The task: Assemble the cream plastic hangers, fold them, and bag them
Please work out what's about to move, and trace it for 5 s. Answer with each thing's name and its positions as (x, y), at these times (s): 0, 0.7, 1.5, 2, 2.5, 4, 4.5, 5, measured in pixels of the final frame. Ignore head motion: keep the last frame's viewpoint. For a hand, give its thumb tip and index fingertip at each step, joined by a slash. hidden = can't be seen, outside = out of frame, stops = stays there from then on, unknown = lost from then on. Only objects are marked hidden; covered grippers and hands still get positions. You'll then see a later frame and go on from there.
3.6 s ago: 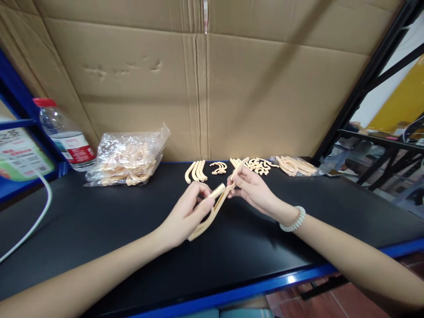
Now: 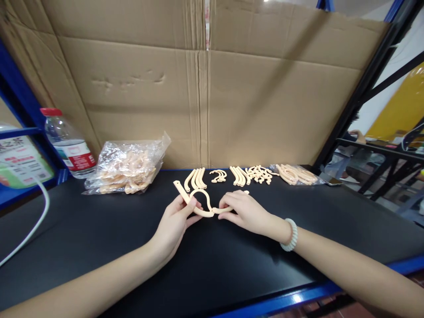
cream plastic hanger hook: (205, 193) (205, 197) (204, 199) (204, 198) (206, 200) (219, 203) (228, 194) (231, 191)
cream plastic hanger arm: (231, 207) (229, 208) (235, 166) (229, 174) stops
left hand: (201, 196)/(197, 204) (198, 195)/(198, 208) (197, 196)/(197, 211) (198, 196)/(198, 211) (201, 196)/(199, 211) (192, 190)/(186, 195) (192, 192)/(187, 193) (206, 211)/(214, 206)
right hand: (217, 217)/(223, 212) (226, 209)/(223, 219) (240, 176)/(232, 178) (232, 185)/(223, 182) (234, 186)/(231, 186) (216, 208)/(210, 204) (212, 215)/(215, 207) (215, 212)/(218, 208)

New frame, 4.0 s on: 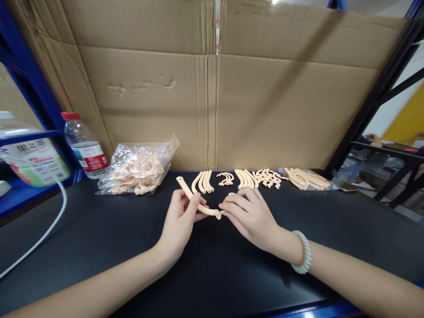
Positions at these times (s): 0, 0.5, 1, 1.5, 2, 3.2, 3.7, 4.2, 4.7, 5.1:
cream plastic hanger arm: (197, 202) (197, 203) (197, 203) (196, 216) (196, 206) (193, 181) (194, 180) stops
cream plastic hanger hook: (229, 207) (238, 197) (241, 195) (235, 201) (233, 212) (234, 186) (225, 176) stops
left hand: (201, 193)/(195, 198) (201, 194)/(196, 195) (214, 215)/(223, 210) (216, 221)/(214, 230) (217, 219)/(216, 229) (193, 198)/(196, 192) (193, 198)/(198, 193) (204, 209)/(210, 195) (209, 208)/(213, 191) (211, 205)/(213, 189)
right hand: (225, 212)/(219, 208) (221, 219)/(224, 211) (224, 216)/(226, 211) (221, 225)/(229, 226) (224, 217)/(227, 224) (234, 193)/(229, 193) (226, 178)/(219, 177) (243, 186)/(238, 189) (232, 200)/(226, 203) (231, 200)/(226, 203)

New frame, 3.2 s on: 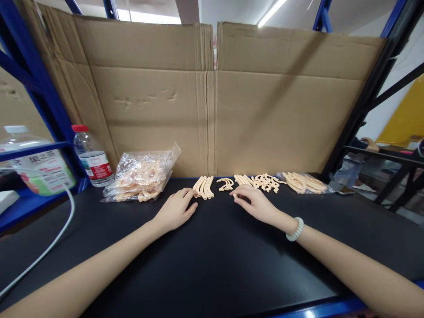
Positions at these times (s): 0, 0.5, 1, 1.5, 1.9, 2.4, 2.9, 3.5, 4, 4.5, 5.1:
cream plastic hanger hook: (235, 192) (225, 182) stops
left hand: (196, 203)/(198, 198) (195, 204)/(200, 199) (206, 214)/(212, 201) (211, 213)/(214, 197) (213, 210)/(214, 195) (208, 207)/(211, 203) (206, 208)/(210, 204) (206, 208)/(210, 204) (198, 204)/(207, 198) (196, 203)/(199, 192) (197, 202)/(200, 189)
right hand: (235, 198)/(230, 198) (227, 184)/(220, 183) (243, 191)/(238, 195) (233, 206)/(227, 208) (232, 205)/(227, 208) (258, 182)/(252, 181) (259, 186)/(255, 183) (277, 178)/(276, 180) (264, 176)/(263, 178) (234, 210)/(228, 208) (234, 209)/(228, 207)

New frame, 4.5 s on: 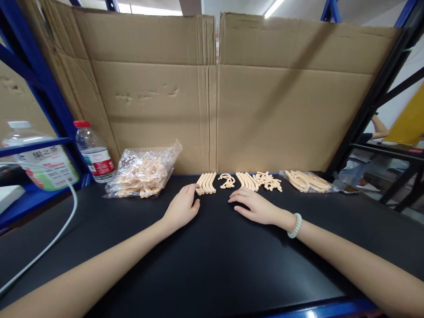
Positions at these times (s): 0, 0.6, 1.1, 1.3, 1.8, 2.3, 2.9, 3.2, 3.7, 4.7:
cream plastic hanger arm: (198, 183) (198, 183) (197, 181) (196, 183) (188, 179) (216, 200) (207, 200) (211, 201) (200, 206) (202, 206)
cream plastic hanger hook: (229, 178) (229, 178) (229, 178) (228, 177) (231, 167) (239, 194) (235, 201) (237, 191) (237, 195) (232, 191)
left hand: (197, 200)/(200, 189) (198, 199)/(201, 186) (195, 198)/(201, 191) (194, 197)/(200, 194) (191, 188)/(196, 189) (225, 219)/(222, 217) (221, 213)/(201, 178) (224, 217)/(210, 183) (222, 212)/(218, 211) (225, 216)/(219, 214)
right hand: (236, 207)/(229, 205) (236, 206)/(229, 205) (238, 178)/(234, 180) (229, 173)/(233, 175) (232, 163)/(231, 168) (240, 188)/(241, 192) (228, 209)/(228, 202) (228, 204)/(228, 202) (227, 209)/(227, 207) (222, 211)/(227, 210)

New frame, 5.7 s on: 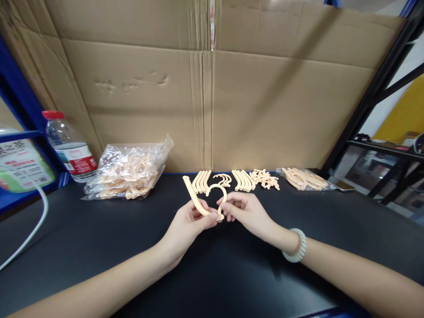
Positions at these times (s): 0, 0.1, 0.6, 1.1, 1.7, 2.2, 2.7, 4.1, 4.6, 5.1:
cream plastic hanger arm: (197, 202) (196, 202) (196, 203) (197, 203) (198, 205) (197, 205) (194, 203) (209, 213) (208, 207) (206, 202)
cream plastic hanger hook: (223, 191) (222, 190) (222, 190) (222, 190) (215, 198) (211, 203) (214, 195) (229, 192) (227, 190) (227, 186)
cream plastic hanger arm: (237, 179) (237, 179) (241, 176) (225, 182) (231, 190) (228, 194) (227, 191) (248, 211) (245, 206) (244, 201)
left hand: (222, 215)/(209, 211) (221, 214)/(208, 209) (221, 215)/(209, 208) (219, 216)/(210, 207) (222, 220)/(211, 211) (223, 223)/(213, 213) (219, 219)/(207, 211) (199, 213)/(196, 213) (197, 206)/(196, 208) (196, 203)/(199, 204)
right hand: (221, 202)/(221, 206) (232, 190)/(228, 195) (243, 178)/(237, 181) (234, 192)/(232, 185) (224, 212)/(222, 203) (221, 218)/(219, 212) (220, 216)/(221, 210) (264, 210)/(266, 205) (261, 208)/(263, 206) (259, 205)/(262, 203)

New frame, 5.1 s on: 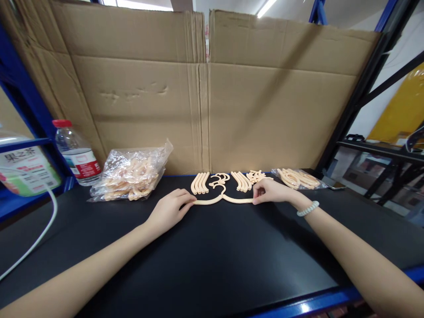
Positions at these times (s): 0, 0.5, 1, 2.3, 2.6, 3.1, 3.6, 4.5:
left hand: (194, 203)/(197, 204) (191, 201)/(195, 201) (180, 202)/(189, 194) (184, 200)/(190, 196) (185, 200)/(190, 196) (185, 198)/(189, 195) (188, 192)/(193, 190) (189, 194)/(194, 196)
right hand: (253, 204)/(256, 202) (255, 203)/(257, 201) (260, 203)/(257, 198) (259, 202)/(258, 199) (260, 202)/(258, 198) (258, 200)/(257, 197) (235, 184)/(232, 184) (225, 173)/(223, 176)

